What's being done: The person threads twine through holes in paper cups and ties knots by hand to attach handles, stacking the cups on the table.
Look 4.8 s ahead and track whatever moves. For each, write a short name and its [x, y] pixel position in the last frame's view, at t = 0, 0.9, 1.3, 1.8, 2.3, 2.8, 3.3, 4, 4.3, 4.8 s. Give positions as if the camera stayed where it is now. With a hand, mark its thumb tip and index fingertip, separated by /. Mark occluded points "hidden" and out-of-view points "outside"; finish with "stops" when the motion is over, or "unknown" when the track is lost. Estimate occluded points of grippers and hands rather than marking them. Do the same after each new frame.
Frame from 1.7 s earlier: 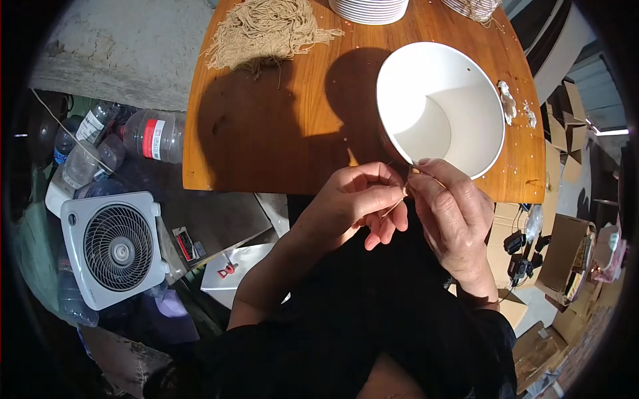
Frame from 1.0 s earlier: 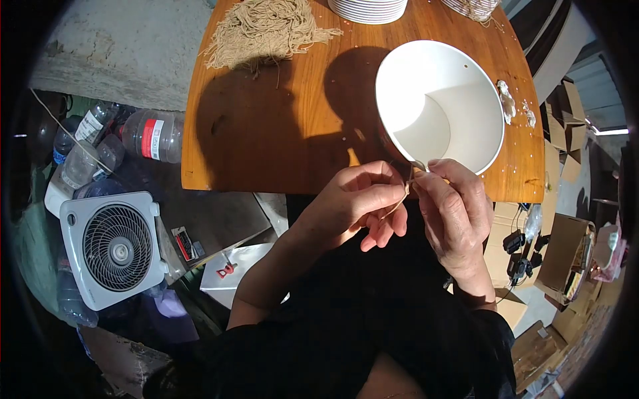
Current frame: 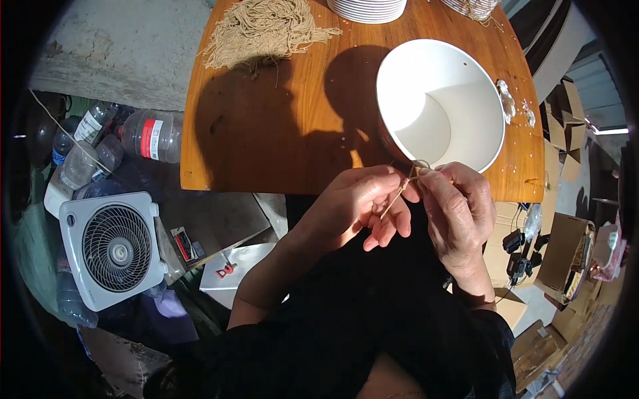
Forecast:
paper cup with white interior: [440, 107] [441, 104] [441, 103] [442, 104] [442, 104] [442, 103] [435, 102] [427, 99] [429, 99] [438, 102]
piece of twine: [409, 180] [419, 180] [416, 175] [418, 174] [417, 177] [419, 171] [422, 175] [418, 183] [423, 187] [430, 199]
left hand: [393, 170]/[412, 196] [408, 184]/[415, 207] [403, 169]/[419, 199] [403, 175]/[416, 201] [405, 180]/[409, 207] [404, 169]/[415, 194] [406, 180]/[411, 206] [406, 191]/[418, 196] [416, 202]/[424, 208] [418, 196]/[434, 198]
right hand: [418, 188]/[425, 172] [426, 182]/[438, 165] [423, 182]/[432, 162] [434, 180]/[434, 162] [432, 175]/[440, 161] [436, 175]/[442, 161] [441, 171]/[447, 162] [437, 203]/[447, 197] [405, 242]/[410, 197] [447, 235]/[443, 230]

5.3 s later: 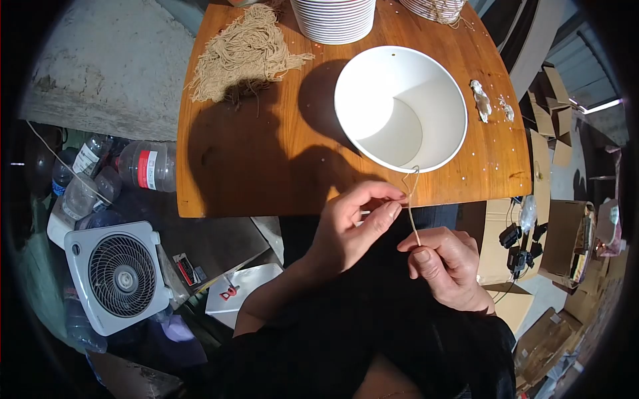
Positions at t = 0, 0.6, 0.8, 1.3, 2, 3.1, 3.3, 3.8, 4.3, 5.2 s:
paper cup with white interior: [400, 110] [404, 107] [405, 111] [398, 115] [392, 115] [407, 129] [407, 129] [408, 128] [372, 119] [362, 140]
piece of twine: [410, 207] [443, 176] [440, 165] [436, 146] [432, 130] [416, 132] [415, 133] [417, 132] [406, 109] [406, 107]
left hand: [395, 216]/[398, 195] [426, 189]/[426, 172] [420, 175]/[421, 163] [413, 167]/[415, 163] [391, 177]/[390, 178] [380, 182]/[381, 177] [379, 180]/[376, 177] [376, 188]/[386, 171] [315, 140]/[318, 127] [299, 162]/[302, 149]
right hand: [415, 251]/[406, 248] [465, 187]/[457, 187] [467, 165]/[461, 168] [457, 134]/[459, 128] [473, 93]/[472, 91] [448, 103]/[447, 93] [447, 108]/[450, 98] [455, 100]/[457, 90] [457, 97]/[452, 111] [480, 135]/[478, 132]

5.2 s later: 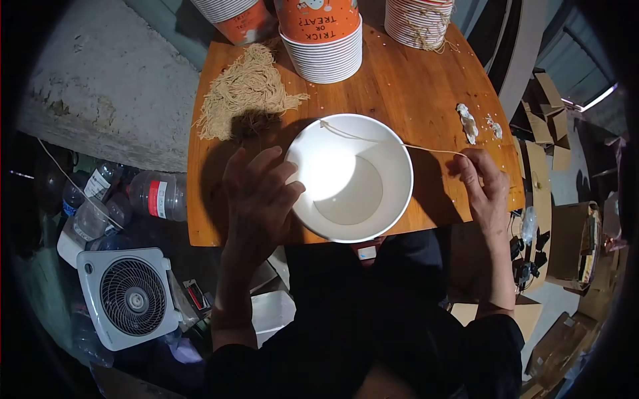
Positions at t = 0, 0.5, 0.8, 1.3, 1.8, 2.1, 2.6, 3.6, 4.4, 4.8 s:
paper cup with white interior: [348, 178] [359, 187] [359, 167] [347, 150] [344, 172] [345, 171] [346, 174] [324, 153] [316, 151] [324, 159]
piece of twine: [389, 143] [394, 159] [406, 160] [380, 163] [368, 169] [364, 170] [366, 173] [356, 145] [338, 143] [344, 152]
left hand: [295, 199]/[297, 188] [374, 267]/[386, 245] [370, 230]/[373, 216] [368, 210]/[374, 196] [373, 230]/[386, 219] [385, 235]/[402, 217] [388, 229]/[390, 226] [342, 184]/[339, 179] [336, 182]/[339, 170] [344, 195]/[354, 179]
right hand: [459, 161]/[458, 159] [495, 178]/[481, 162] [552, 252]/[544, 236] [492, 252]/[517, 229] [406, 233]/[414, 174] [399, 232]/[396, 176] [404, 229]/[403, 211] [394, 203]/[401, 203] [363, 185]/[375, 186] [371, 192]/[380, 192]

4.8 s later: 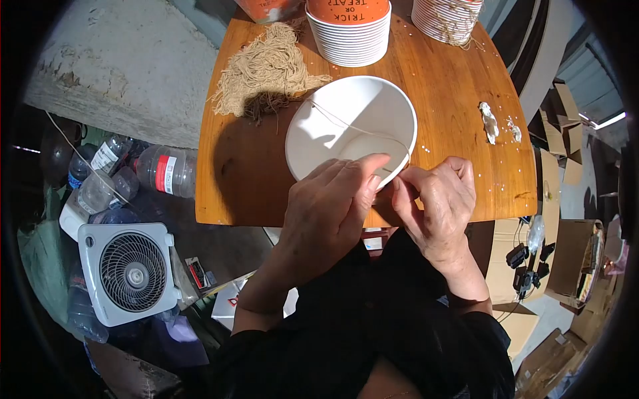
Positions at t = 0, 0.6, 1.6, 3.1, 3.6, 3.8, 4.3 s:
paper cup with white interior: [351, 138] [350, 147] [354, 160] stops
piece of twine: [371, 134] [372, 145] [368, 173] [365, 169] [358, 181] [358, 180] [365, 178]
left hand: [369, 178]/[381, 163] [389, 179]/[386, 176] [390, 259]/[393, 254] [389, 236]/[390, 226] [390, 233]/[397, 216] [391, 236]/[401, 222] [382, 240]/[384, 230]
right hand: [395, 178]/[406, 179] [403, 195]/[412, 188] [405, 249]/[414, 232] [393, 223]/[401, 214] [394, 244]/[393, 243] [408, 227]/[414, 216] [401, 222]/[397, 219]

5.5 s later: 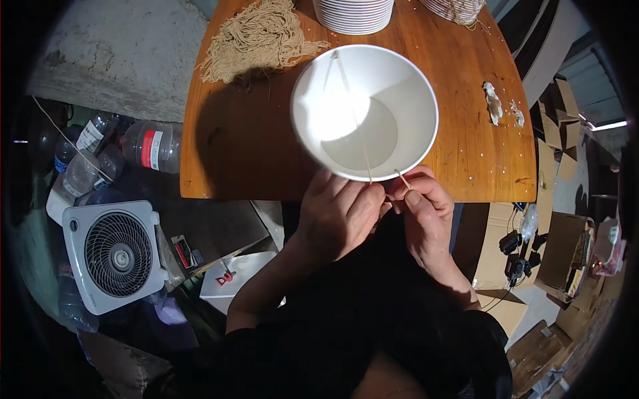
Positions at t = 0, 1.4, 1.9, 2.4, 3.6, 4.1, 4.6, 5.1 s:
paper cup with white interior: [364, 113] [385, 100] stops
piece of twine: [363, 148] [367, 129] [365, 128] [362, 128] [364, 126] [358, 122] stops
left hand: [370, 197]/[382, 183] [371, 184]/[377, 172] [370, 181]/[375, 170] [379, 197]/[377, 176] [376, 184]/[376, 176] [376, 179]/[379, 176] [378, 181]/[380, 176] [378, 189]/[383, 173]
right hand: [406, 195]/[398, 191] [387, 197]/[378, 182] [388, 204]/[388, 201] [391, 201]/[399, 198] [382, 203]/[389, 187] [381, 204]/[383, 187] [380, 207]/[381, 190] [381, 206]/[384, 193]

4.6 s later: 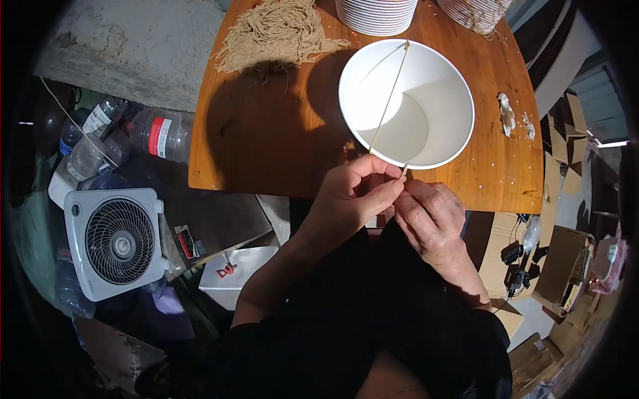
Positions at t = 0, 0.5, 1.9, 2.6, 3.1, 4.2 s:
piece of twine: [380, 124] [384, 122] [370, 117] [367, 111] [367, 105] [375, 115]
left hand: [397, 185]/[398, 179] [396, 192]/[401, 177] [383, 183]/[386, 172] [380, 170]/[377, 163] [381, 165]/[379, 163] [383, 182]/[379, 176]
right hand: [395, 210]/[399, 193] [396, 209]/[401, 196] [397, 197]/[399, 178] [399, 168]/[396, 155] [400, 166]/[397, 154] [407, 176]/[407, 157]

